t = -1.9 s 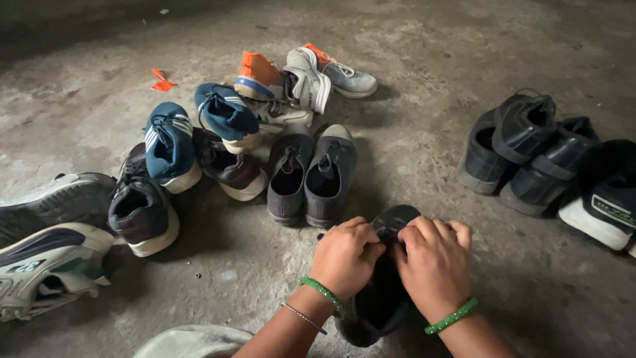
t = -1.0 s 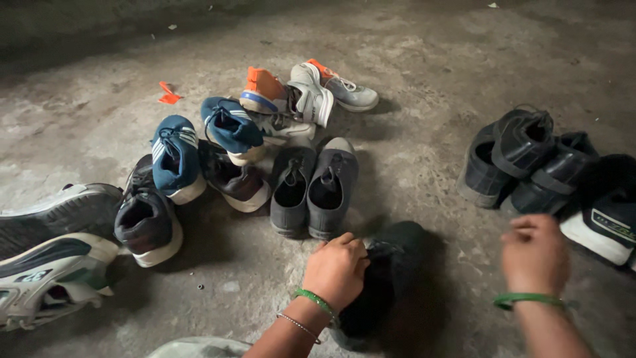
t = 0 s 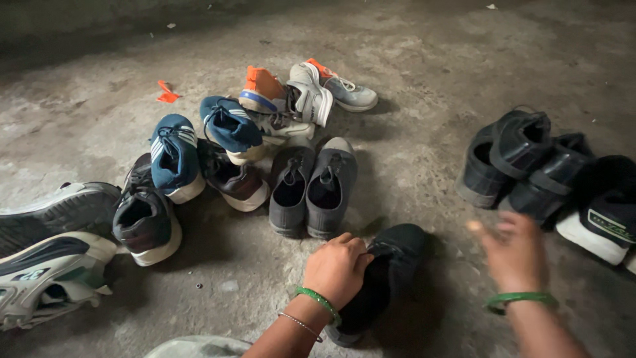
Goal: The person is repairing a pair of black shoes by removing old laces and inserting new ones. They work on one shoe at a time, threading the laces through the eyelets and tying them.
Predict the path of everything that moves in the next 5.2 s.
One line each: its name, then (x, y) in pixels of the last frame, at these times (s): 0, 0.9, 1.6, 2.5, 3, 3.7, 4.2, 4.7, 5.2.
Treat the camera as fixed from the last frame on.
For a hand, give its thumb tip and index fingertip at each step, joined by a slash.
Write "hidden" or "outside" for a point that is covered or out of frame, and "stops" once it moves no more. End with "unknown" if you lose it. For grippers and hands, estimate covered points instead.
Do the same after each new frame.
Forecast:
black shoelace: (373, 243) (362, 237) (462, 228) (467, 256) (398, 244) (321, 226) (320, 232) (400, 254) (480, 263)
left hand: (371, 256)/(363, 254) (320, 217)/(319, 215) (384, 267)/(388, 250) (384, 271)/(393, 239) (379, 223)/(379, 220) (368, 232)/(369, 221) (380, 268)/(388, 234) (363, 254)/(355, 227) (361, 259)/(359, 255)
right hand: (473, 225)/(502, 216) (427, 262)/(398, 236) (493, 218)/(484, 202) (488, 228)/(493, 231) (419, 246)/(415, 242) (408, 256)/(409, 251) (412, 254)/(411, 256) (420, 235)/(417, 247) (596, 249)/(544, 249)

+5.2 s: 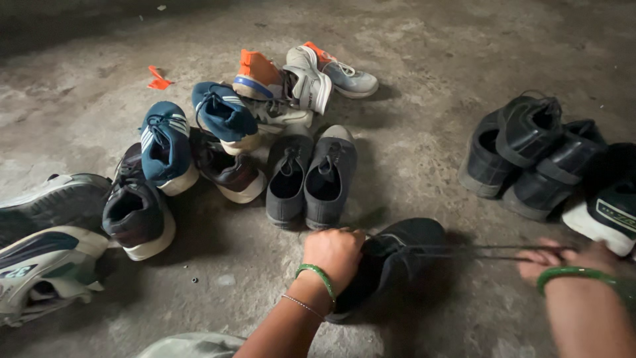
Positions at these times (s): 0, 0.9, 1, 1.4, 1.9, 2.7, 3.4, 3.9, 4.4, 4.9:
black lace-up shoe: (385, 270) (382, 266) (382, 265) (384, 265) (387, 261) (393, 261) stops
black shoelace: (477, 252) (417, 252) (459, 246) (486, 233) (491, 238) (491, 237) (485, 236) (482, 238) (405, 217) (452, 225)
left hand: (358, 251)/(356, 246) (355, 245)/(353, 247) (354, 244)/(353, 245) (362, 246)/(365, 231) (395, 267)/(371, 256) (381, 263)/(387, 247) (382, 270)/(387, 253) (379, 269)/(382, 252) stops
right hand: (593, 234)/(541, 236) (438, 226)/(436, 226) (488, 230)/(484, 216) (423, 240)/(423, 228) (414, 246)/(416, 240) (413, 246)/(398, 240) (424, 218)/(416, 215) (550, 216)/(567, 208) (412, 245)/(410, 238) (537, 203)/(543, 200)

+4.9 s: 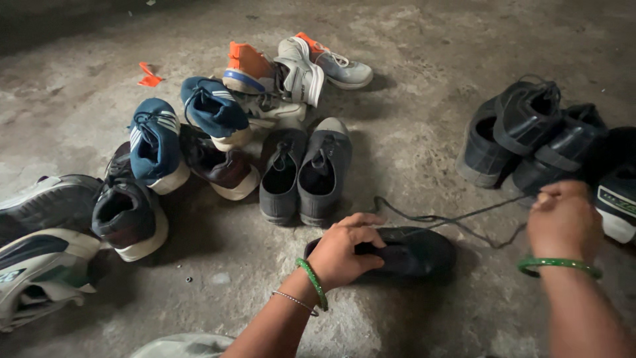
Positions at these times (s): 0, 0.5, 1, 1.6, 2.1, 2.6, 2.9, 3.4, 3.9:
black lace-up shoe: (392, 255) (392, 260) (395, 255) (383, 258) (383, 258) (383, 258) (384, 259) (388, 298) (397, 288)
black shoelace: (452, 220) (405, 216) (428, 219) (385, 216) (382, 199) (363, 214) (292, 237) (286, 235) (297, 232)
left hand: (379, 265)/(380, 248) (383, 251)/(381, 242) (388, 272)/(390, 252) (394, 233)/(389, 213) (207, 191)/(214, 188) (263, 192)/(254, 181) (363, 247)/(365, 235) (382, 233)/(375, 204) (388, 239)/(389, 229)
right hand: (539, 196)/(544, 193) (405, 234)/(401, 227) (463, 205)/(461, 207) (394, 224)/(388, 221) (518, 215)/(520, 217) (455, 193)/(443, 186) (418, 212)/(421, 208) (398, 227)/(396, 220) (404, 273)/(411, 234)

